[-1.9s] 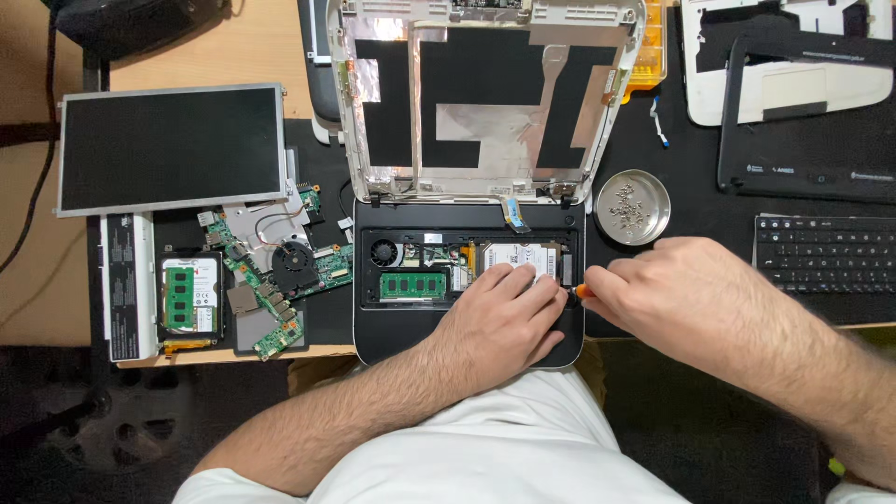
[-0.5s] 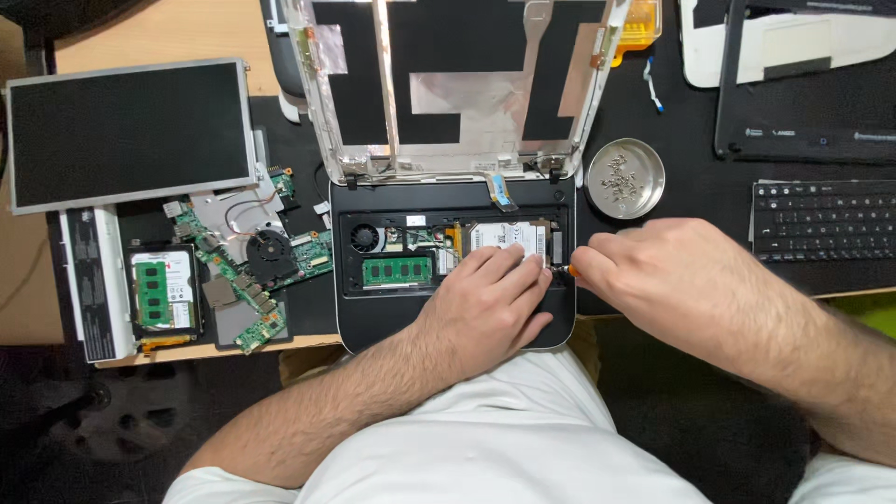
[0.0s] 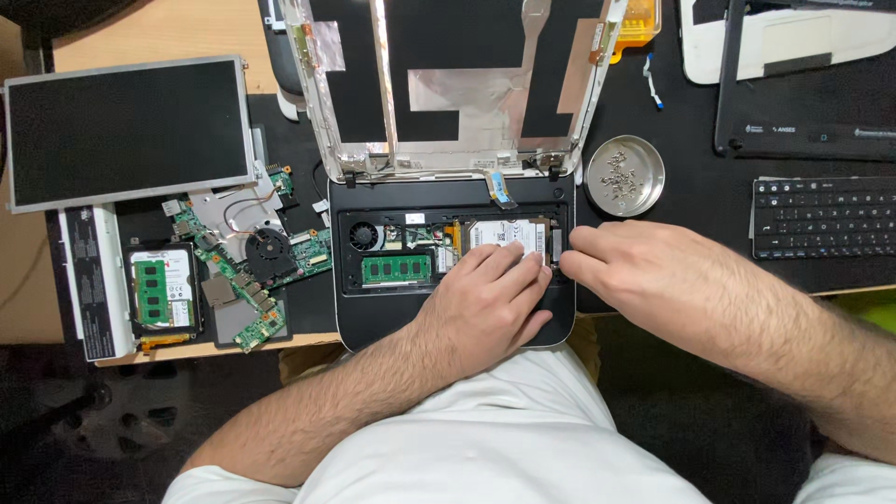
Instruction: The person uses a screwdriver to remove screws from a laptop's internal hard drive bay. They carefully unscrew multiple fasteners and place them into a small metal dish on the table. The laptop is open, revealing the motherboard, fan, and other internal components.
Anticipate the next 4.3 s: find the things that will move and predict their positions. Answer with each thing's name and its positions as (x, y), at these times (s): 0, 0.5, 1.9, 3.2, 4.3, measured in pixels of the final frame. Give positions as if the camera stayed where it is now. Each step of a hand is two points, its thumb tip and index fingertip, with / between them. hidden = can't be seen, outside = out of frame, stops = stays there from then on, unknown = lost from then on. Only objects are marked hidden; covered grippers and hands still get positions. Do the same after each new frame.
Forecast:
right hand: (604, 277)/(592, 282) (577, 269)/(585, 262) (570, 283)/(598, 272) (614, 278)/(600, 281) (569, 267)/(613, 278)

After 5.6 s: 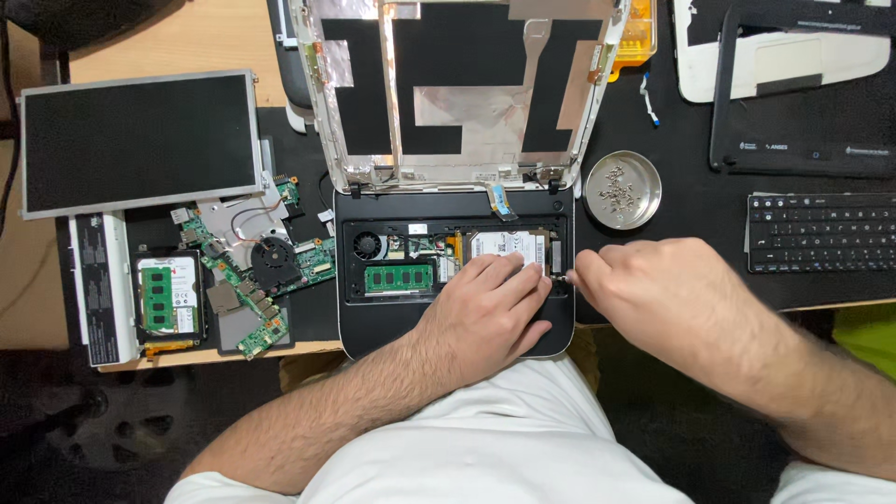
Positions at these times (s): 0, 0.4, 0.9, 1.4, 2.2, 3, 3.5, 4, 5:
red and orange screwdriver: (570, 276) (573, 276) (572, 275) (569, 278) (565, 277) (607, 308) (569, 296) (592, 271) (588, 267)
left hand: (547, 324)/(544, 284) (548, 324)/(545, 282) (547, 325)/(545, 283) (549, 323)/(545, 282) (548, 324)/(543, 283) (446, 334)/(421, 345) (434, 318)/(425, 320) (440, 301)/(441, 300) (452, 291)/(454, 290)
right hand: (572, 283)/(610, 287) (574, 287)/(608, 297) (572, 291)/(609, 294) (583, 289)/(605, 292) (577, 290)/(598, 285) (602, 321)/(585, 290) (552, 290)/(545, 261) (583, 276)/(590, 259) (596, 267)/(592, 254)

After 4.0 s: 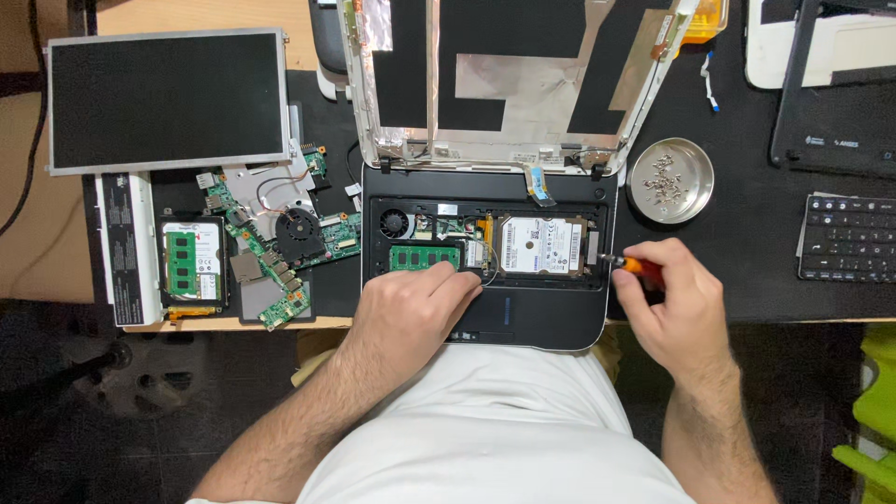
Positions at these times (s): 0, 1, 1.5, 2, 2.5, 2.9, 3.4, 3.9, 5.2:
red and orange screwdriver: (640, 267) (636, 262) (651, 255) (656, 259) stops
left hand: (469, 285)/(470, 284) (483, 276)/(484, 275) (487, 276)/(480, 272) (490, 269)/(492, 265) (487, 267)/(491, 265) (480, 288)/(474, 276) (484, 269)/(482, 270) (485, 258)/(484, 255) (489, 279)/(477, 256)
right hand: (619, 269)/(629, 252) (636, 261)/(633, 247) (647, 253)/(648, 239) (597, 276)/(584, 277) (509, 263)/(504, 264) (503, 276)/(499, 273) (504, 269)/(498, 271) (500, 259)/(498, 258) (504, 253)/(505, 253)

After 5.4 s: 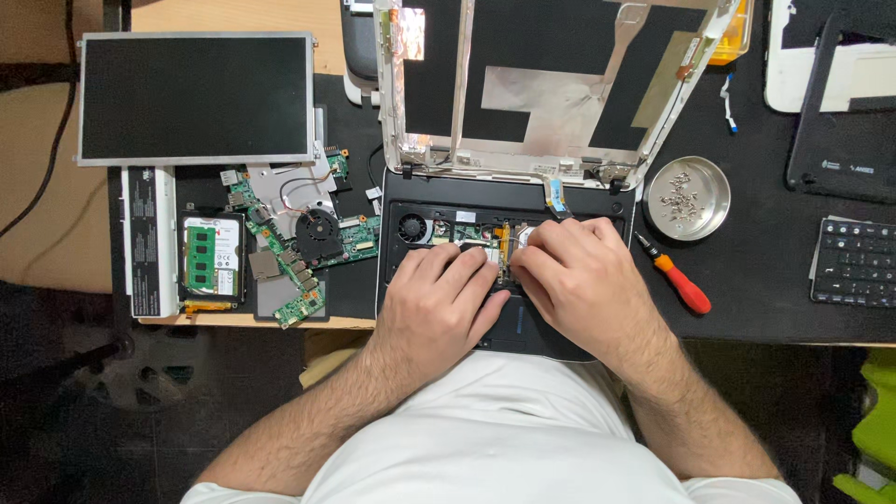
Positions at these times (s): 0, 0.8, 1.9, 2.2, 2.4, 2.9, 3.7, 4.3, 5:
left hand: (505, 288)/(496, 265) (511, 288)/(502, 260) (511, 287)/(502, 259) (510, 290)/(502, 262) (511, 290)/(505, 261) (511, 290)/(504, 260) (510, 289)/(503, 259) (511, 290)/(505, 260) (511, 291)/(489, 227)
right hand: (520, 265)/(525, 265) (520, 269)/(520, 258) (518, 263)/(518, 255) (525, 263)/(522, 260) (526, 264)/(522, 262) (525, 260)/(522, 261) (524, 261)/(522, 260) (525, 259)/(522, 257) (660, 276)/(671, 277)

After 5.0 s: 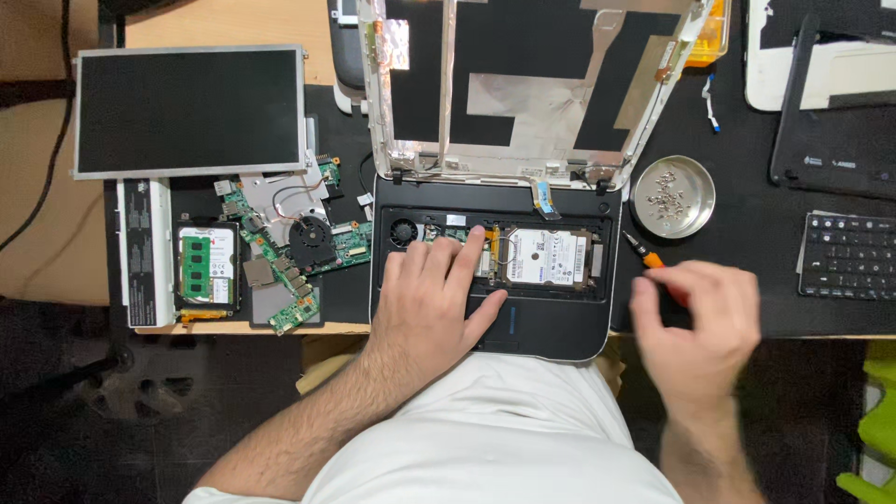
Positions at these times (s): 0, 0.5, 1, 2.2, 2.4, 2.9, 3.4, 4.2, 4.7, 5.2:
red and orange screwdriver: (661, 270) (702, 288) (629, 269) (562, 238) (568, 246) (561, 235) (555, 226) hidden hidden hidden
left hand: (502, 293)/(478, 230) (499, 293)/(478, 231) (503, 296)/(494, 251) (505, 296)/(490, 243) (500, 290)/(477, 234) (493, 277)/(477, 234) stops
right hand: (647, 274)/(657, 275) (705, 289)/(716, 287) (671, 279)/(646, 247) (548, 237)/(553, 241) (546, 234)/(530, 230) (529, 233)/(517, 231) (530, 235)/(515, 230) (525, 234)/(514, 231) (523, 254)/(513, 247) (520, 253)/(509, 245)

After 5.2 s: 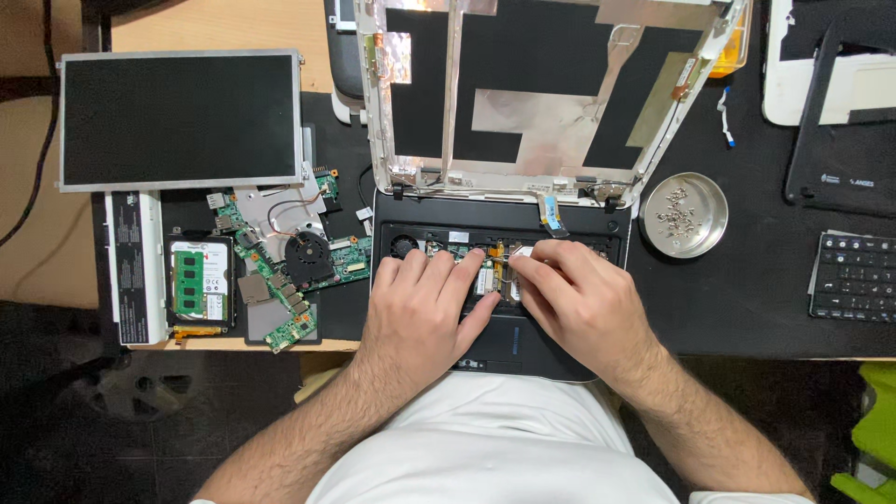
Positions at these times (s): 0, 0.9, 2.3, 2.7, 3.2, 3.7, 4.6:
right hand: (524, 272)/(513, 264) (566, 265)/(552, 263) (506, 249)/(510, 253) stops

